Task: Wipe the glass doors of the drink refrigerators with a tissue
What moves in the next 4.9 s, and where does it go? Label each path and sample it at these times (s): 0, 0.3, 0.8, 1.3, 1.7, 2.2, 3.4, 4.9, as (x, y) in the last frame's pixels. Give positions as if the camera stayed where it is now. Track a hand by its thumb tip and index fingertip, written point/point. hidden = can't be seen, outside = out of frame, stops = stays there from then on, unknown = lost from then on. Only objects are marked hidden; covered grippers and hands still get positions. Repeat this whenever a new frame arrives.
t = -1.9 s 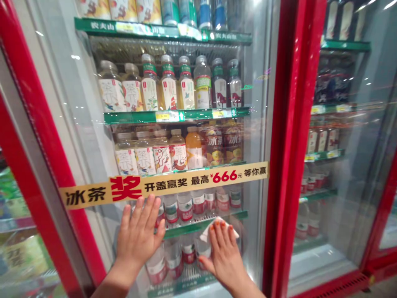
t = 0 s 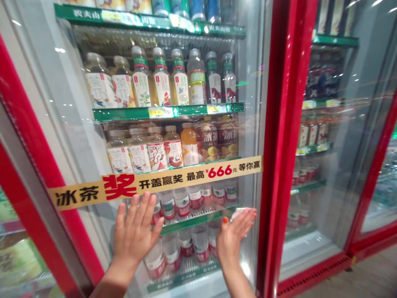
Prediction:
white tissue: (241, 217) (224, 237) (249, 244) (235, 226) (247, 196) (206, 178) (173, 177) (208, 177)
left hand: (162, 218)/(154, 199) (162, 217)/(155, 199) (161, 217)/(155, 200) (161, 217)/(155, 200) (162, 217)/(154, 200) (161, 217)/(153, 199) (135, 223)/(118, 208) (134, 224)/(109, 214)
right hand: (214, 228)/(236, 217) (204, 248)/(216, 232) (219, 251)/(240, 245) (209, 242)/(229, 229) (222, 214)/(244, 201) (192, 196)/(210, 172) (156, 213)/(156, 183) (205, 194)/(210, 173)

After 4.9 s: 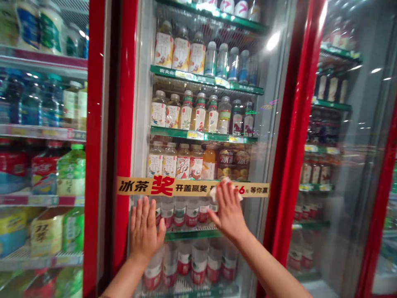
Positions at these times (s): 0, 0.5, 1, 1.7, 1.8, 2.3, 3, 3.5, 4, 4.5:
white tissue: (225, 191) (203, 240) (196, 259) (244, 225) (211, 233) (214, 215) (205, 233) (158, 190) (253, 203) (244, 192)
left hand: (161, 218)/(153, 203) (166, 218)/(167, 204) (166, 219)/(167, 204) (166, 219)/(168, 204) (166, 219)/(168, 204) (165, 220)/(167, 204) (167, 233)/(164, 217) (158, 223)/(157, 206) (167, 224)/(171, 206) (183, 210)/(181, 194)
right hand: (219, 206)/(227, 188) (197, 252)/(198, 232) (178, 284)/(182, 258) (223, 237)/(241, 226) (203, 249)/(213, 231) (201, 230)/(213, 212) (187, 253)/(194, 230) (130, 214)/(146, 185) (236, 210)/(257, 203) (227, 204)/(248, 191)

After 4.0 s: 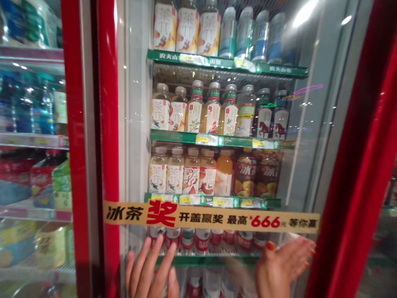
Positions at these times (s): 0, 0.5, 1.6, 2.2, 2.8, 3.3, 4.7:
white tissue: (294, 242) (280, 226) (273, 195) (296, 179) (243, 198) (234, 192) (286, 141)
left hand: (169, 264)/(172, 247) (189, 245)/(186, 228) (185, 220)/(181, 198) (187, 220)/(181, 197) (184, 223)/(180, 199) (172, 220)/(164, 195) (184, 162)/(179, 126)
right hand: (266, 248)/(301, 243) (252, 240)/(287, 225) (244, 216)/(270, 192) (264, 189)/(303, 166) (220, 229)/(234, 185) (209, 239)/(202, 191) (242, 148)/(285, 117)

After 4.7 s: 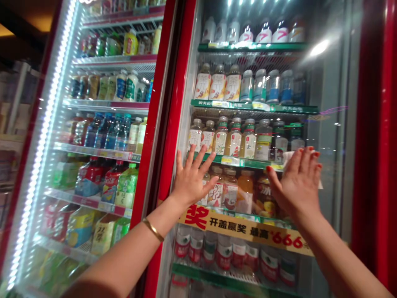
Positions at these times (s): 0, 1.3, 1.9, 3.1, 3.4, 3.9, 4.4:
white tissue: (298, 167) (309, 149) (332, 202) (318, 282) (260, 281) (257, 279) (249, 257)
left hand: (216, 177)/(216, 152) (214, 176)/(215, 153) (215, 176)/(216, 153) (209, 272)/(213, 255) (210, 271)/(214, 253) (206, 271)/(211, 255) (205, 270)/(211, 255)
right hand: (262, 170)/(296, 148) (278, 153)/(299, 136) (295, 198)/(316, 180) (290, 281)/(312, 267) (233, 282)/(255, 262) (236, 290)/(264, 275) (226, 268)/(251, 244)

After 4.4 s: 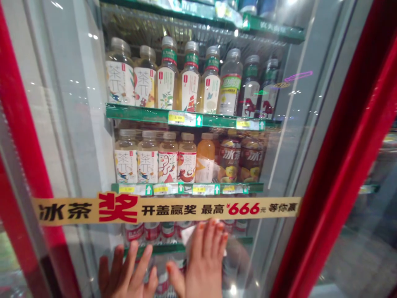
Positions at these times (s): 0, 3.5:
white tissue: (200, 237) (250, 211)
right hand: (173, 255)/(202, 223) (230, 216)/(266, 200)

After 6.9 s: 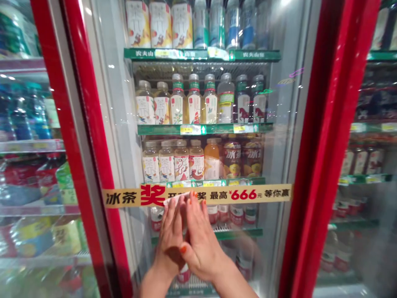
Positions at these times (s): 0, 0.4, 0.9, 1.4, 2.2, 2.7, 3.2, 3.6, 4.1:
white tissue: (185, 201) (147, 192) (140, 216) (115, 191) (173, 221) (149, 204) (158, 195) (120, 190) (235, 210)
left hand: (185, 233)/(182, 214) (180, 211)/(149, 190) (168, 224)/(143, 206) (169, 202)/(136, 177) (201, 257)/(197, 217) (188, 233)/(172, 200) (201, 210)/(181, 182) (177, 201)/(146, 177) (270, 255)/(230, 206)
right hand: (176, 248)/(186, 207) (251, 217)/(263, 202) (249, 218)/(262, 204) (248, 219)/(262, 203) (247, 219)/(261, 203) (247, 219)/(260, 203) (248, 220)/(261, 205) (250, 221)/(262, 206) (256, 242)/(263, 216)

